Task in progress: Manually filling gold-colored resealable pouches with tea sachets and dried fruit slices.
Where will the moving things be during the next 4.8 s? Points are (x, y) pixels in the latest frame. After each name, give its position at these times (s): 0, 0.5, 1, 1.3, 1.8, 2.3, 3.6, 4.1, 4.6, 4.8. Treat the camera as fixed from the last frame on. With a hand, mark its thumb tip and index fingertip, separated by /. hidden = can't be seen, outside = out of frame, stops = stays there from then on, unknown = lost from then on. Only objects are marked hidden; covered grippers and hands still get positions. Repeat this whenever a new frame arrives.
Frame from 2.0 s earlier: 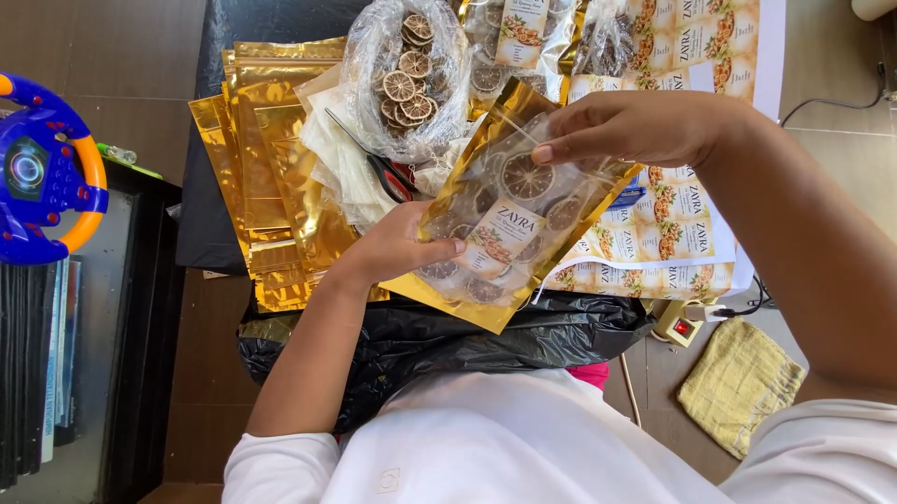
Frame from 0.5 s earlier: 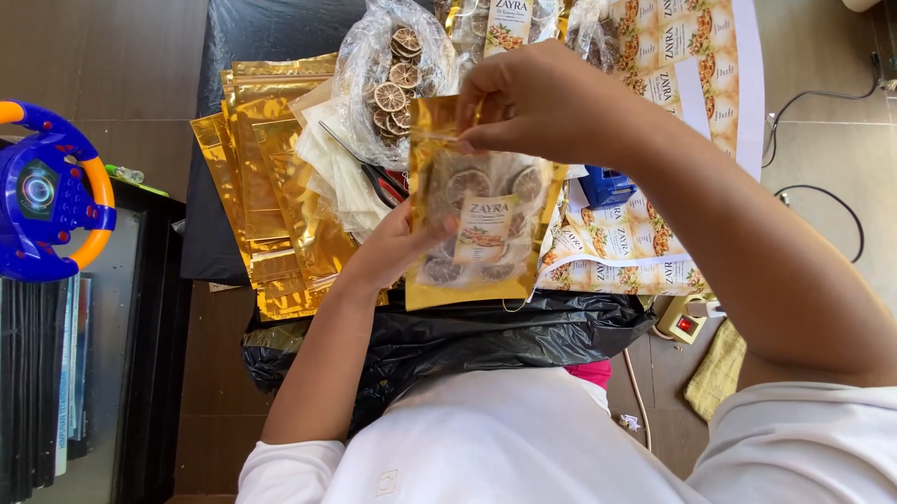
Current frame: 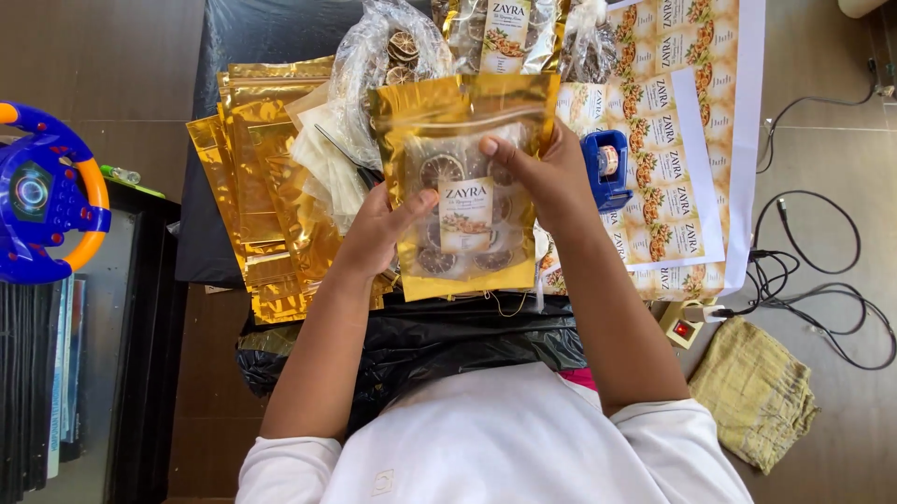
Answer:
filled gold ZAYRA pouch: (467, 190) (464, 194) (453, 176) (450, 183) (453, 190) (454, 194) (455, 201) (455, 204) stops
left hand: (427, 198)/(438, 185) (441, 143)/(427, 122) (421, 97)/(405, 98) (421, 107)/(410, 104) (403, 115)/(412, 113) (421, 122)/(418, 118) (410, 132)/(406, 127) (423, 133)/(419, 126) (421, 149)/(411, 139) (429, 150)/(418, 137)
right hand: (483, 146)/(504, 124) (483, 137)/(497, 114) (476, 100)/(474, 104) (475, 100)/(477, 104) (496, 103)/(484, 108) (492, 114)/(486, 115) (509, 114)/(495, 121) (483, 126)/(487, 118) (486, 131)/(489, 118) (492, 101)/(480, 95)

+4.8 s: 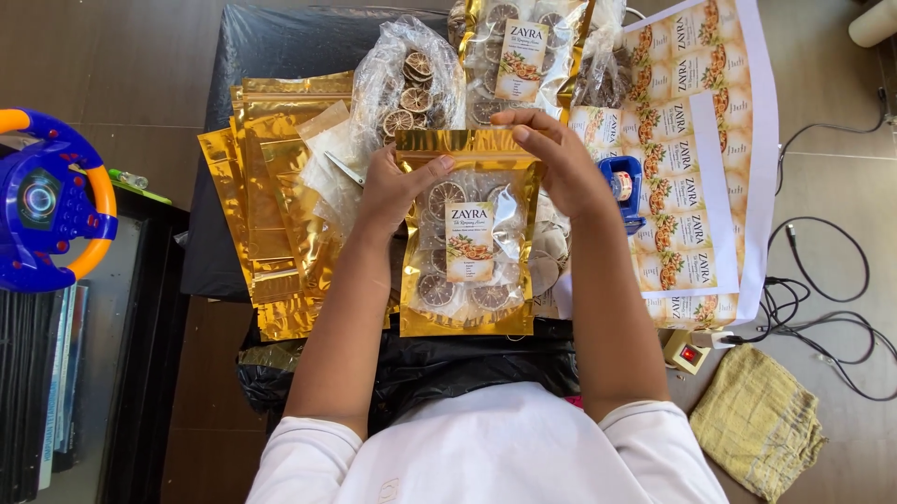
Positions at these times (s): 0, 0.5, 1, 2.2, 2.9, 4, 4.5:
filled gold ZAYRA pouch: (467, 232) (468, 233) (469, 233) (471, 233) (470, 234) (457, 191) (500, 134)
left hand: (444, 172)/(433, 158) (450, 167)/(441, 152) (443, 168)/(436, 153) (448, 151)/(443, 142) (437, 150)/(438, 142) (388, 126)/(390, 128) (430, 141)/(440, 158)
right hand: (513, 129)/(499, 120) (482, 154)/(479, 139) (463, 157)/(466, 139) (458, 155)/(460, 140) (489, 160)/(503, 158) (517, 183)/(517, 169) (579, 142)/(563, 131)

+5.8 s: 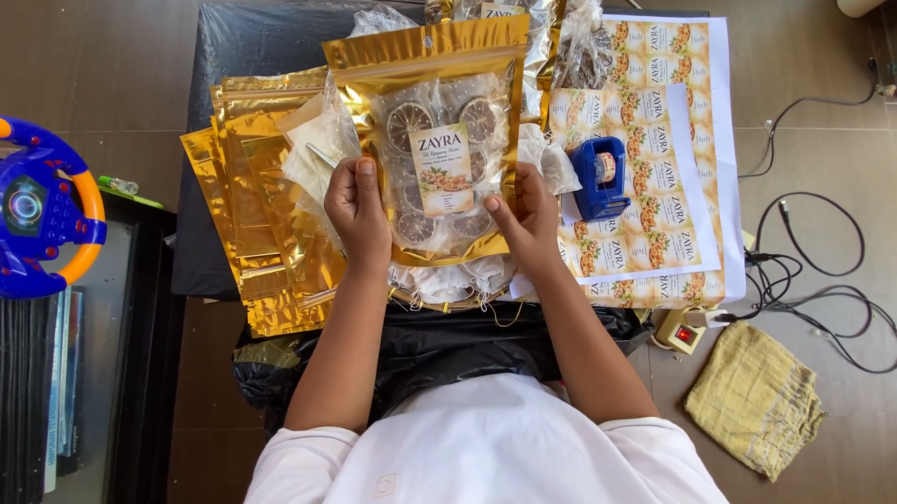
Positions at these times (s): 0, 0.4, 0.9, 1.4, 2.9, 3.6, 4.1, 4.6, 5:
filled gold ZAYRA pouch: (439, 147) (514, 113) (499, 118) (469, 124) (442, 126) (464, 142) (457, 148) (443, 139) (444, 138)
left hand: (361, 162)/(379, 181) (447, 222)/(410, 149) (454, 213)/(431, 163) (424, 190)/(418, 158) (413, 185)/(399, 151) (432, 197)/(421, 170) (433, 194)/(425, 173) (376, 174)/(396, 175) (379, 174)/(397, 196)
right hand: (488, 199)/(496, 176) (541, 179)/(551, 158) (526, 178)/(537, 156) (515, 187)/(523, 165) (499, 183)/(497, 194) (499, 187)/(495, 182) (497, 189)/(497, 191) (513, 183)/(499, 185) (518, 175)/(500, 189)

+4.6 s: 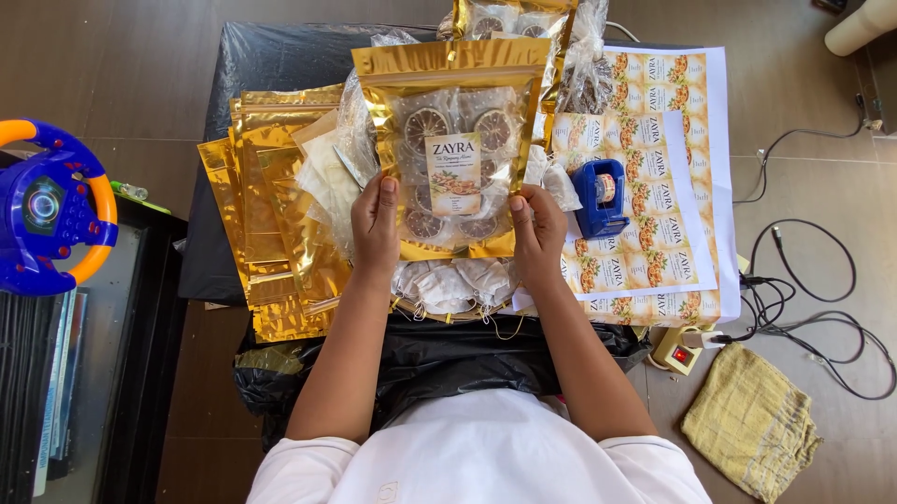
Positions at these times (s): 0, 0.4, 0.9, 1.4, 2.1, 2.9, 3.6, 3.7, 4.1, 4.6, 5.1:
filled gold ZAYRA pouch: (454, 154) (455, 153) (489, 184) (493, 197) (480, 226) (477, 249) (478, 252) (476, 251) stops
left hand: (389, 184)/(407, 186) (392, 184)/(407, 206) (412, 194)/(431, 204) (420, 202)/(435, 183) (401, 197)/(444, 201) (414, 206)/(444, 216) (428, 215)/(460, 218) (403, 208)/(428, 220) (440, 218)/(473, 222) (401, 213)/(424, 215) (403, 213)/(427, 215)
right hand: (520, 198)/(505, 199) (525, 190)/(507, 203) (575, 144)/(548, 129) (555, 120)/(550, 121) (555, 183)/(558, 184) (531, 188)/(532, 184) (520, 177)/(524, 169) (524, 174)/(527, 170) (523, 173)/(521, 169) (521, 168)/(516, 161) (518, 158)/(517, 154)

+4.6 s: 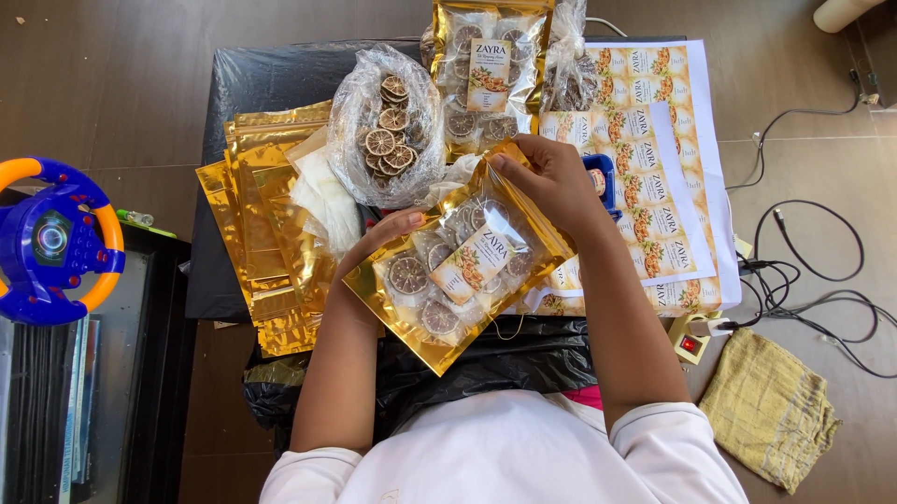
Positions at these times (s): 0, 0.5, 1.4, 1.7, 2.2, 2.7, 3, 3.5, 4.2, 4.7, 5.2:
filled gold ZAYRA pouch: (464, 256) (464, 255) (459, 242) (457, 237) (454, 230) (445, 216) (440, 202) (440, 196) (439, 158) (480, 123) (471, 136)
left hand: (395, 219)/(418, 220) (395, 218)/(420, 219) (366, 242)/(392, 235) (360, 242)/(385, 233) (358, 243)/(381, 230) (351, 241)/(373, 224) (349, 237)/(369, 219) (383, 193)/(400, 172) (380, 193)/(384, 170) (412, 197)/(420, 204) (419, 206)/(417, 175)
right hand: (505, 165)/(500, 159) (501, 156)/(500, 153) (499, 166)/(501, 155) (497, 164)/(500, 147) (499, 173)/(504, 158) (499, 162)/(505, 155) (513, 152)/(518, 149) (520, 142)/(521, 147) (492, 191)/(487, 176) (515, 189)/(507, 187) (508, 198)/(501, 203)

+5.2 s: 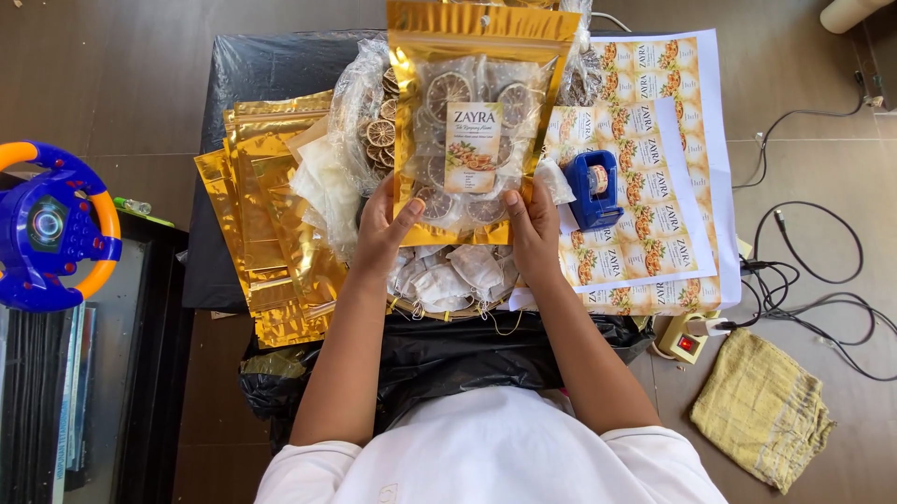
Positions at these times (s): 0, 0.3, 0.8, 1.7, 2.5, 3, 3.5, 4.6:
filled gold ZAYRA pouch: (474, 129) (426, 157) (443, 170) (434, 161) (455, 174) (456, 174) (456, 177) (473, 211)
left hand: (420, 199)/(419, 168) (429, 197)/(412, 172) (439, 203)/(431, 188) (363, 180)/(382, 205) (388, 179)/(404, 203) (387, 179)/(401, 196) (392, 185)/(400, 167) (390, 167)/(405, 200)
right hand: (510, 192)/(503, 197) (498, 207)/(489, 215) (511, 188)/(501, 188) (511, 181)/(495, 185) (530, 177)/(510, 196) (526, 176)/(510, 196) (530, 184)/(508, 190) (550, 164)/(528, 179)

